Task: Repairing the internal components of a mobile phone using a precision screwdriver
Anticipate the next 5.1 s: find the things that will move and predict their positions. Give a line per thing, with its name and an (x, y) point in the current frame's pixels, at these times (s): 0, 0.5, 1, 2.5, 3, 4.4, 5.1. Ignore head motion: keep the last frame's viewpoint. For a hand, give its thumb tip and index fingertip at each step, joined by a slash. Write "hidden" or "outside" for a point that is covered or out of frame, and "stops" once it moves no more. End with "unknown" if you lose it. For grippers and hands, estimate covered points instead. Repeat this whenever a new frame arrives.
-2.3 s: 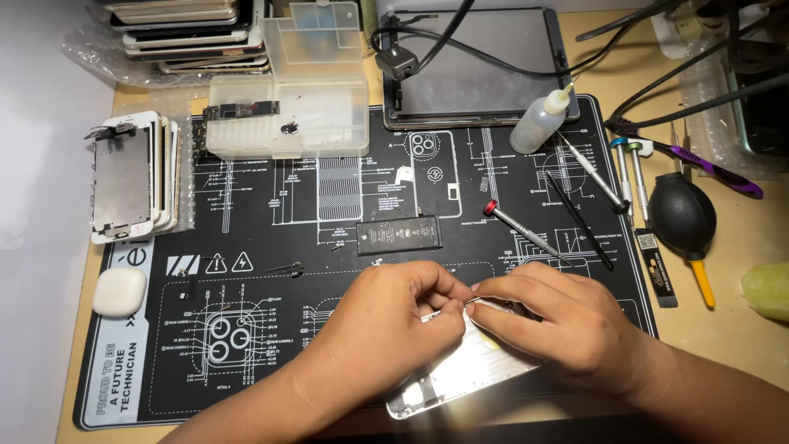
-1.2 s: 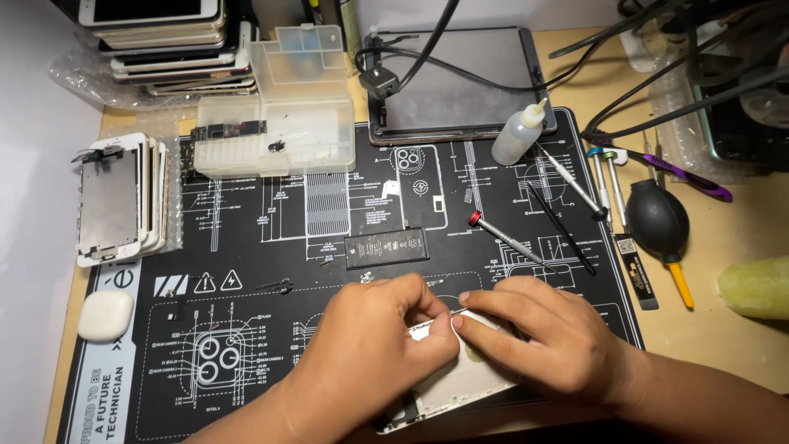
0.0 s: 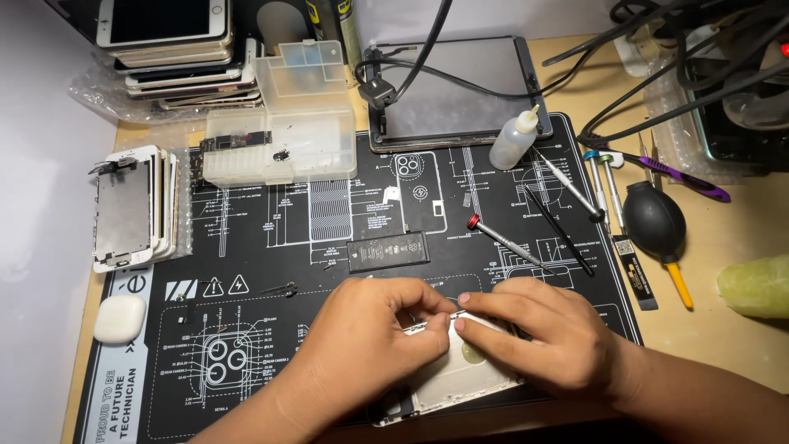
silver phone back housing: (449, 368) (450, 361) (451, 359) (452, 358) (452, 350) (448, 361) (440, 356)
left hand: (442, 323)/(454, 319) (441, 316)/(446, 315) (442, 307)/(451, 312) (442, 318)/(445, 317) stops
right hand: (480, 338)/(463, 320) (486, 334)/(459, 312) (490, 332)/(459, 307) (489, 330)/(462, 308) (502, 333)/(472, 309) (478, 332)/(460, 314) (487, 326)/(466, 312)

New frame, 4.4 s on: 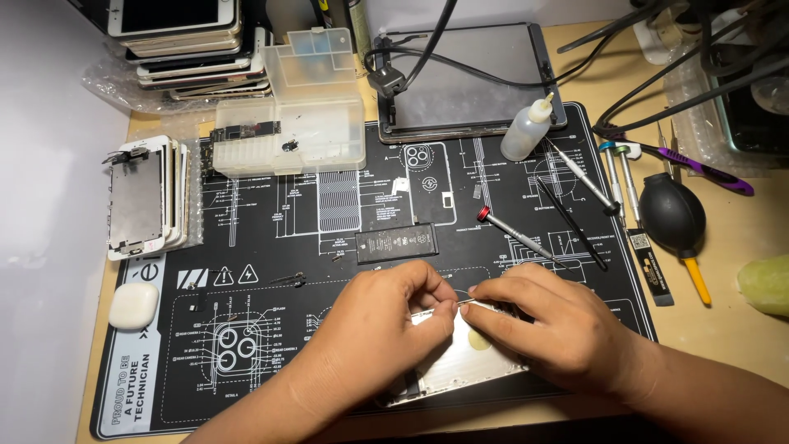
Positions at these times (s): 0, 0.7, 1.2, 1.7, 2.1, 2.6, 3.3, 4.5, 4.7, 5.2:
silver phone back housing: (456, 353) (449, 347) (449, 348) (451, 348) (450, 352) (444, 356) (268, 308) (245, 283) (247, 284) (254, 282)
left hand: (447, 310)/(448, 313) (449, 305)/(450, 304) (454, 302)/(450, 306) (445, 303)/(452, 310) (444, 298)/(451, 298) (439, 316)/(453, 311) (265, 268)/(282, 272) (238, 246)/(239, 261) (242, 248)/(242, 260) (247, 247)/(247, 261)
right hand: (487, 324)/(469, 306) (497, 318)/(475, 304) (495, 319)/(469, 297) (493, 316)/(469, 299) (499, 318)/(469, 301) (484, 330)/(461, 313) (502, 247)/(506, 223) (350, 254)/(356, 252) (346, 253)/(352, 255) (342, 241)/(351, 239)

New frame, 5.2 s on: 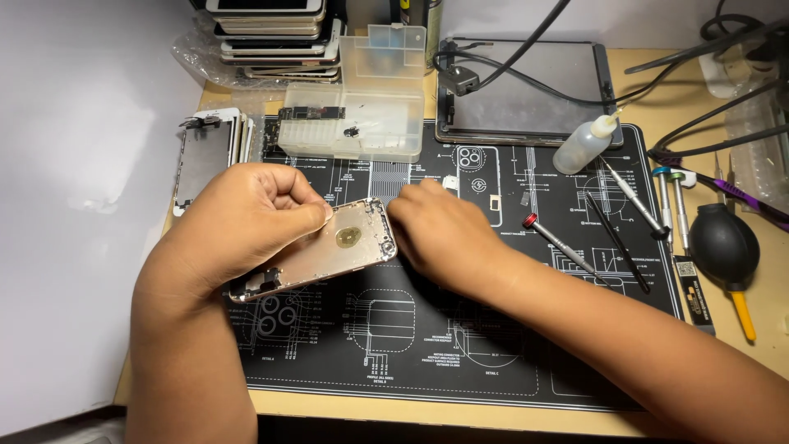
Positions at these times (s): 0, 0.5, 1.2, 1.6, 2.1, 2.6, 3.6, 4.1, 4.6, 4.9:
silver phone back housing: (319, 250) (415, 303) (422, 306) (428, 307) (433, 309) (436, 314) (448, 322) (455, 328) stops
left hand: (317, 217)/(315, 230) (411, 271)/(417, 277) (423, 269)/(427, 274) (433, 270)/(433, 273) (436, 269)/(436, 275) (439, 274)/(435, 280) (446, 280)/(452, 291) (452, 291)/(466, 279) (462, 296)/(464, 285) (458, 296)/(464, 282)
right hand: (392, 228)/(400, 228) (457, 257)/(458, 257) (452, 264)/(452, 255) (459, 266)/(457, 260) (463, 270)/(451, 247) (465, 272)/(477, 272) (482, 283)/(480, 274) (505, 282)/(494, 288) (518, 290)/(501, 297) (517, 379)/(504, 265)

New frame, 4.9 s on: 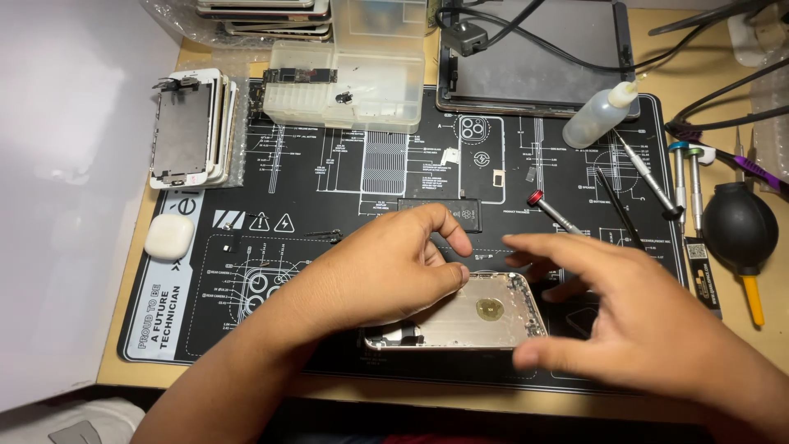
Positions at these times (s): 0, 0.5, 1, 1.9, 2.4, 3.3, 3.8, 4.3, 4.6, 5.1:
silver phone back housing: (456, 313) (462, 318) (477, 328) stops
small black flex cable: (322, 236) (322, 236) (322, 234) (323, 233) (327, 233) (497, 309) (498, 308) (503, 298) (505, 296) (510, 300)
left hand: (457, 275)/(463, 260) (456, 279)/(470, 262) (452, 248)/(431, 260) (306, 236)/(303, 238) (294, 231)/(297, 243) (471, 300)/(464, 299) (486, 292)/(465, 291) (490, 291)/(471, 287) (490, 287)/(469, 288) (496, 287)/(471, 291)
right hand: (517, 362)/(507, 242) (513, 378)/(499, 281) (523, 381)/(519, 284) (517, 363)/(519, 280) (516, 364)/(519, 277) stops

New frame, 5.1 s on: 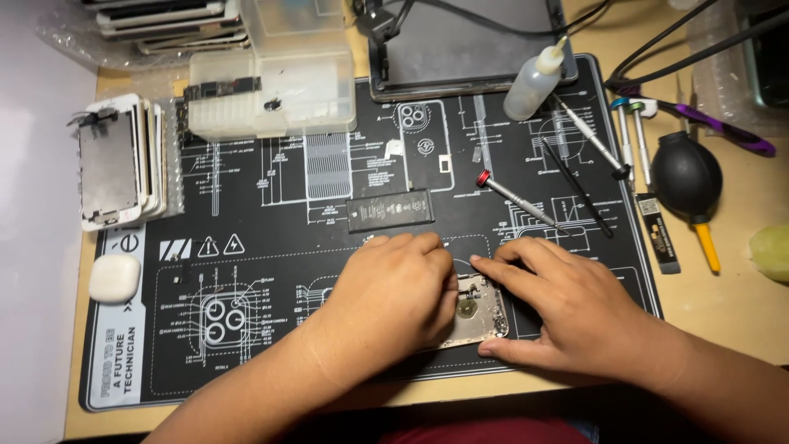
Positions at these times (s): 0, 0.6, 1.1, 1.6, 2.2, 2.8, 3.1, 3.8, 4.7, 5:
small black flex cable: (466, 291) (472, 281) (473, 282) (477, 280) (480, 280) (478, 281) (477, 281) (480, 280) (474, 281) (472, 281)
left hand: (455, 278)/(432, 285) (458, 280)/(442, 278) (458, 284)/(448, 277) (471, 288)/(450, 277) (473, 276)/(450, 279) (472, 273)/(449, 279) (471, 271)/(452, 275) (471, 275)/(451, 278) (469, 281)/(454, 271) (455, 286)/(446, 279)
right hand: (482, 350)/(475, 260) (482, 345)/(475, 260) (493, 286)/(479, 265) (495, 284)/(482, 265) (498, 281)/(485, 271) (492, 284)/(486, 273) (492, 279)/(490, 275) (494, 275)/(488, 276) (488, 278)/(493, 279) (490, 276)/(496, 282)

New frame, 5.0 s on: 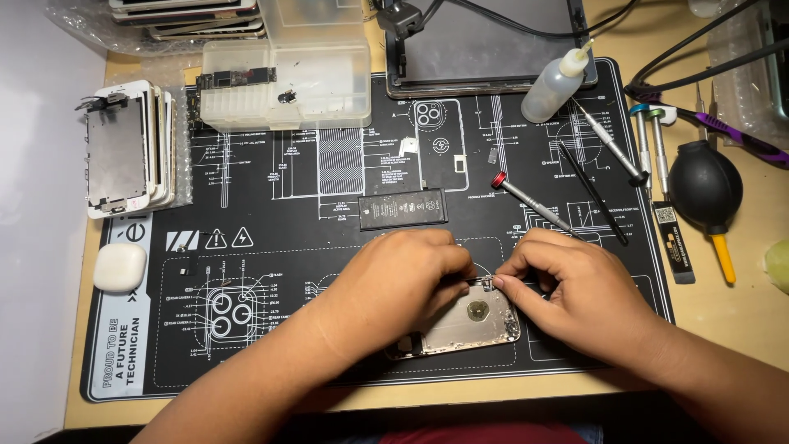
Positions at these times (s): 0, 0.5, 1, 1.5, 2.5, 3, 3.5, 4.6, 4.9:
silver phone back housing: (454, 318) (454, 318) (454, 318) (454, 318) (454, 318) (454, 318) (499, 314) (204, 251) (209, 240)
small black flex cable: (483, 284) (483, 284) (484, 284) (487, 283) (497, 283) (503, 282) (506, 284) (268, 171) (270, 163)
red-capped precision screwdriver: (533, 203) (533, 203) (533, 203) (533, 203) (533, 203) (533, 203) (533, 203) (479, 189) (375, 182)
left hand: (466, 288)/(458, 280) (454, 280)/(453, 284) (476, 285)/(466, 278) (477, 280)/(466, 277) (493, 271)/(468, 276) (500, 277)/(470, 286) (495, 283)/(461, 288) (246, 173)/(242, 188) (253, 168)/(250, 179)
right hand: (502, 280)/(508, 285) (499, 280)/(510, 286) (499, 280)/(505, 287) (501, 281)/(505, 282) (508, 290)/(505, 279) (516, 296)/(508, 285) (520, 306)/(511, 282) (486, 186)/(492, 167) (377, 198)/(424, 109)

